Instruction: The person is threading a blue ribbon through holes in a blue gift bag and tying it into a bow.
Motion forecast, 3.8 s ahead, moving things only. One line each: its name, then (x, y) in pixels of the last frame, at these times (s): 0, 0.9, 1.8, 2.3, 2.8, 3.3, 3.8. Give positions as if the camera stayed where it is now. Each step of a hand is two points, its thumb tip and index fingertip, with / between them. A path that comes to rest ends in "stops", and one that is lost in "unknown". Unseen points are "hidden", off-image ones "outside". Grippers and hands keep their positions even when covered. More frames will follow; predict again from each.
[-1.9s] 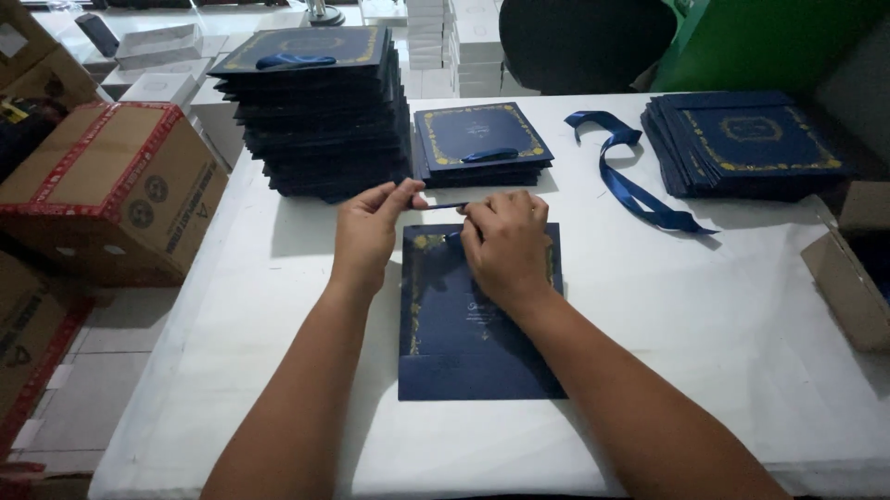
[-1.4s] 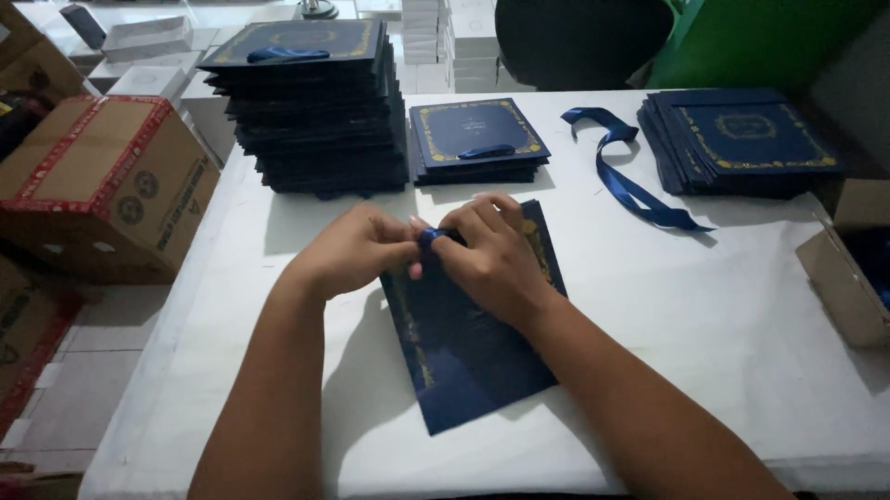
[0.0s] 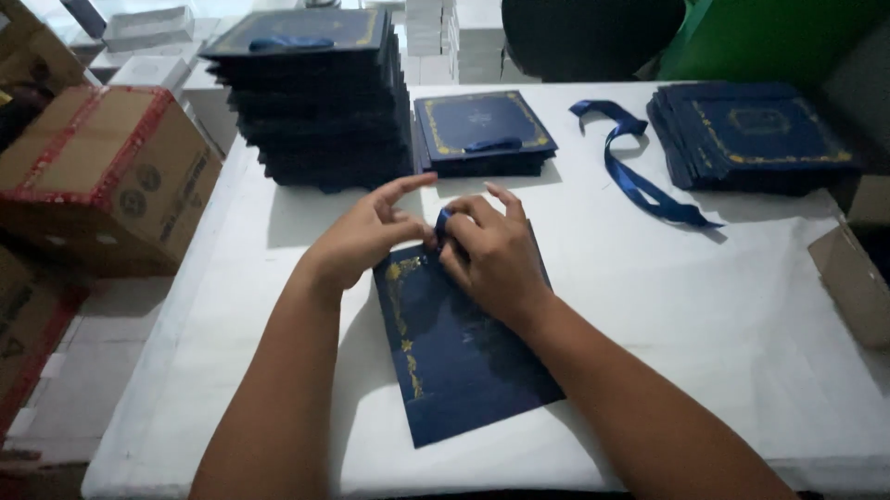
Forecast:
blue satin ribbon: (441, 229) (422, 259) (420, 255) (428, 244) (440, 242) (439, 244) (433, 242)
left hand: (435, 237)/(443, 176) (418, 228)/(386, 179) (425, 220)/(399, 179) (433, 220)/(406, 154) (435, 233)/(438, 159) (435, 233)/(442, 167) (443, 228)/(422, 150)
right hand: (442, 236)/(448, 239) (431, 235)/(432, 236) (440, 232)/(439, 229) (446, 227)/(443, 231) (451, 231)/(447, 238) (456, 227)/(447, 235) (443, 219)/(440, 198)

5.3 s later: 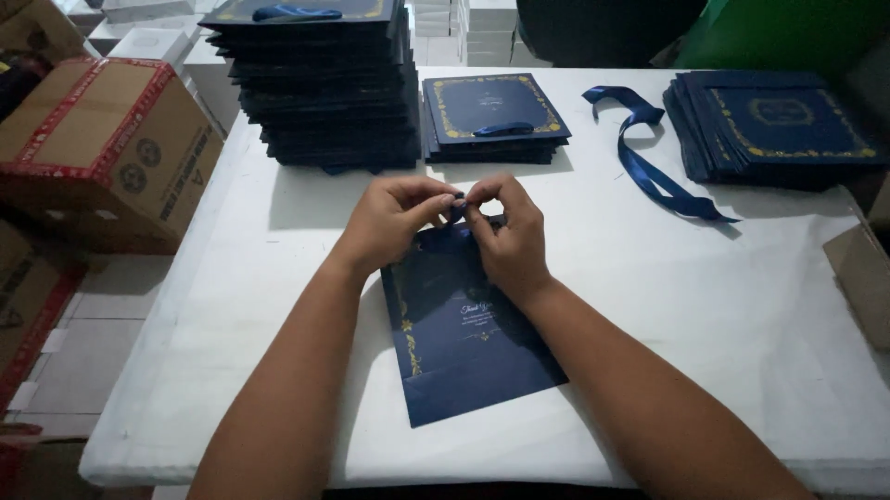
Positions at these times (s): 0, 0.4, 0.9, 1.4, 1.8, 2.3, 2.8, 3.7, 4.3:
blue satin ribbon: (451, 226) (449, 219) (448, 236) (471, 219) (474, 213) (464, 240) (465, 240) (464, 240) (489, 217)
left hand: (454, 201)/(462, 192) (445, 189)/(454, 190) (454, 194)/(467, 178) (464, 218)/(472, 213) (470, 215)/(479, 193) (459, 210)/(471, 208) (467, 210)/(473, 208) (465, 214)/(467, 216) (463, 216)/(446, 204)
right hand: (469, 200)/(472, 199) (449, 206)/(448, 205) (451, 205)/(454, 211) (471, 193)/(473, 194) (469, 203)/(473, 194) (461, 207)/(466, 199) (466, 200)/(469, 192) (468, 212)/(472, 202) (504, 174)/(500, 167)

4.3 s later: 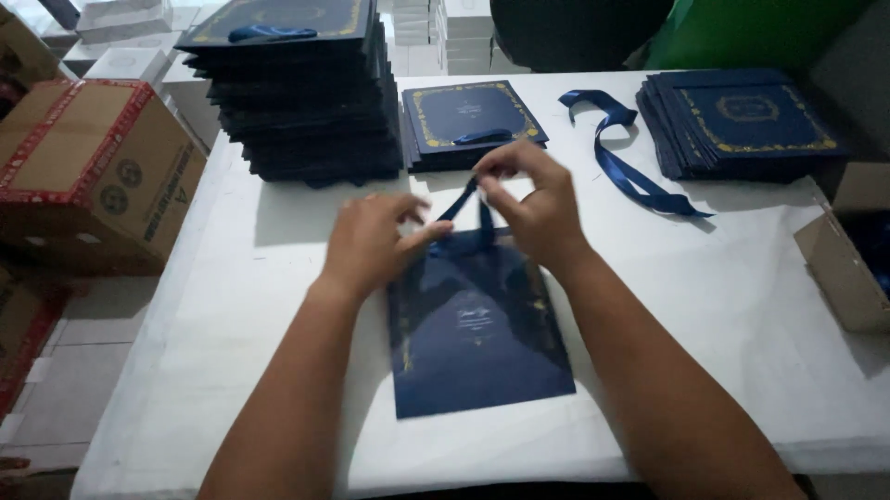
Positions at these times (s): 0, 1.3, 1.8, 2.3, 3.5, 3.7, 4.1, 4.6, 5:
navy gift bag with gold border: (477, 319) (567, 393) (559, 385) (593, 236) (506, 357) stops
blue satin ribbon: (470, 222) (552, 432) (538, 294) (526, 171) hidden hidden hidden hidden hidden
blue satin ribbon: (617, 168) (617, 168) (617, 168) (617, 168) (608, 146) (601, 165) (620, 164) (536, 211) (540, 199)
bunch of blue satin ribbons: (608, 144) (608, 144) (608, 144) (608, 144) (608, 144) (608, 144) (625, 122) (606, 137) (606, 137)
left hand: (445, 222)/(428, 211) outside/(527, 456) (508, 432)/(461, 415) (405, 316)/(392, 239) (528, 331)/(544, 265) (524, 324)/(531, 264) (513, 299)/(523, 239) (471, 237)/(480, 227) (444, 220)/(449, 223)
right hand: (481, 180)/(478, 174) (677, 482)/(647, 413) (681, 479)/(648, 291) (651, 333)/(646, 254) (615, 172)/(629, 176) (630, 186)/(638, 187) (666, 132)/(668, 135) (567, 207)/(573, 212) (638, 191)/(649, 187)

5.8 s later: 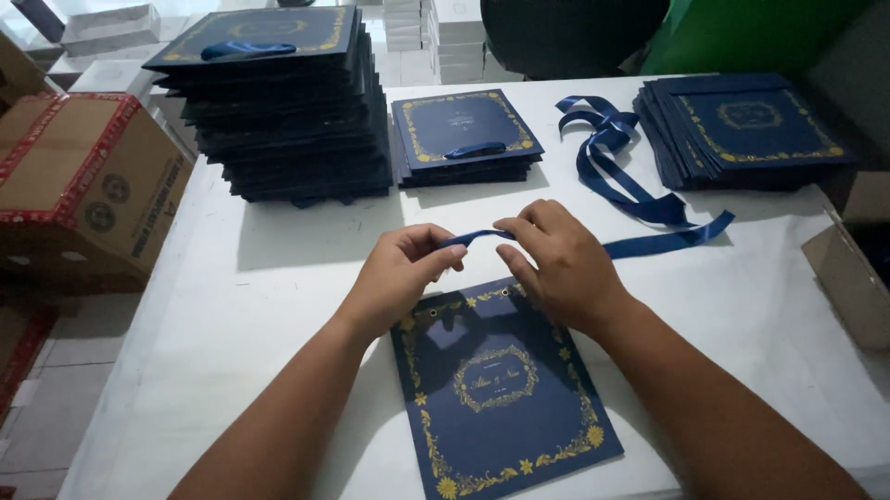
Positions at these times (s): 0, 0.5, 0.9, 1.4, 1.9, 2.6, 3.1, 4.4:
blue satin ribbon: (619, 247) (604, 227) (591, 215) (591, 217) (594, 215) (599, 216) (599, 218) (609, 216)
left hand: (464, 249)/(470, 252) (495, 271)/(486, 266) (485, 250)/(488, 251) (476, 248)/(479, 240) (476, 248)/(481, 242) (479, 260)/(487, 248) (470, 263)/(484, 254) (487, 281)/(483, 265)
right hand: (498, 248)/(499, 229) (472, 285)/(469, 226) (480, 264)/(480, 236) (489, 247)/(484, 245) (489, 250)/(484, 250) (493, 260)/(488, 250) (485, 261)/(486, 261) (497, 246)/(501, 245)

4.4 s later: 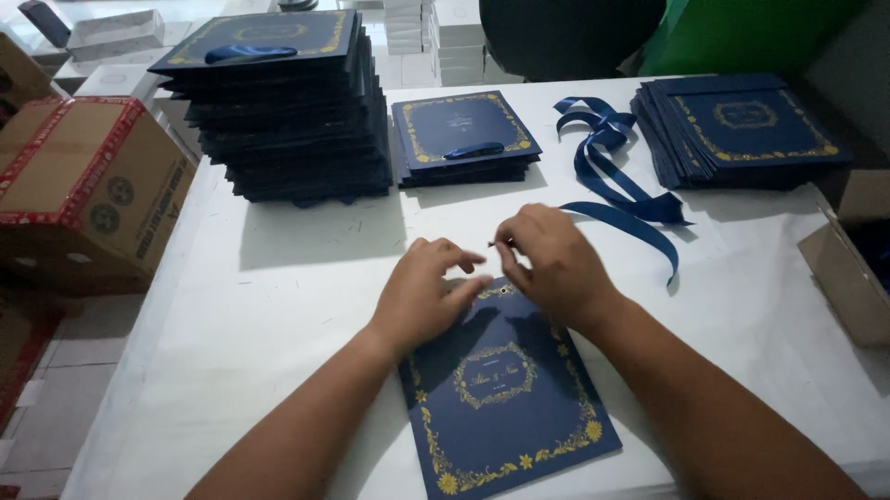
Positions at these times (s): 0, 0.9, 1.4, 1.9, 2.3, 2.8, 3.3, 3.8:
navy gift bag with gold border: (501, 381) (478, 390) (483, 396) (487, 396) (486, 394) (486, 391) (496, 406) (493, 406)
blue satin ribbon: (605, 214) (591, 219) (589, 220) (592, 221) (593, 219) (593, 221) (501, 299) (502, 276)
left hand: (485, 279)/(481, 263) (464, 304)/(463, 295) (465, 301)/(473, 297) (473, 308)/(468, 298) (469, 303)/(464, 292) (464, 297)/(466, 290) (403, 244)/(405, 229) (495, 309)/(493, 288)
right hand: (495, 244)/(499, 243) (477, 296)/(488, 297) (477, 303)/(481, 303) (478, 305)/(482, 300) (482, 301)/(482, 299) (475, 298)/(476, 284) (474, 318)/(487, 284) (499, 284)/(484, 245)

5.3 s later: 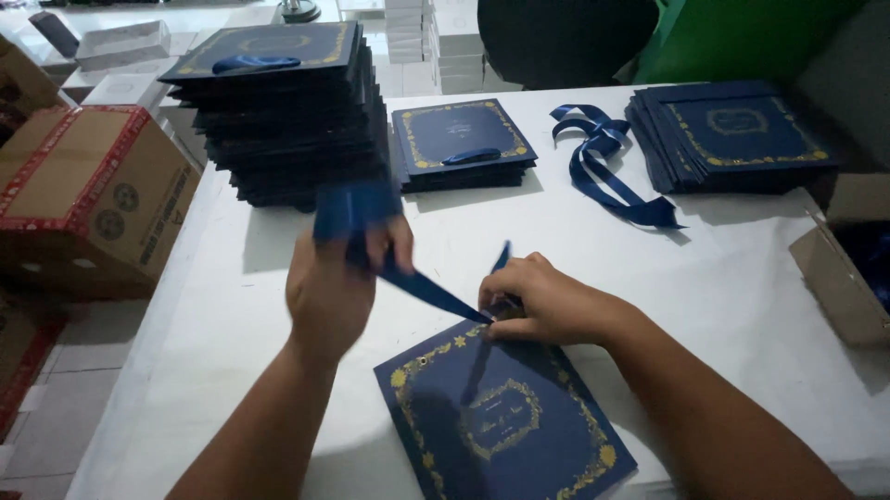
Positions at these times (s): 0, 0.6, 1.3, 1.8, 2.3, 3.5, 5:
navy gift bag with gold border: (502, 417) (545, 409) (501, 400) (501, 396) stops
blue satin ribbon: (410, 278) (497, 449) (465, 269) (480, 267) (476, 264) (475, 247) (503, 261)
left hand: (321, 217)/(372, 263) (546, 447)/(542, 454) (436, 247)/(450, 275) (473, 300)/(471, 306) (472, 299)/(470, 304) (469, 253)/(473, 225) (464, 264)/(452, 280)
right hand: (492, 336)/(486, 314) (495, 336)/(479, 330) (501, 308)/(483, 298) (497, 308)/(479, 299) (490, 300)/(474, 292) (464, 319)/(455, 307) (532, 273)/(528, 216)

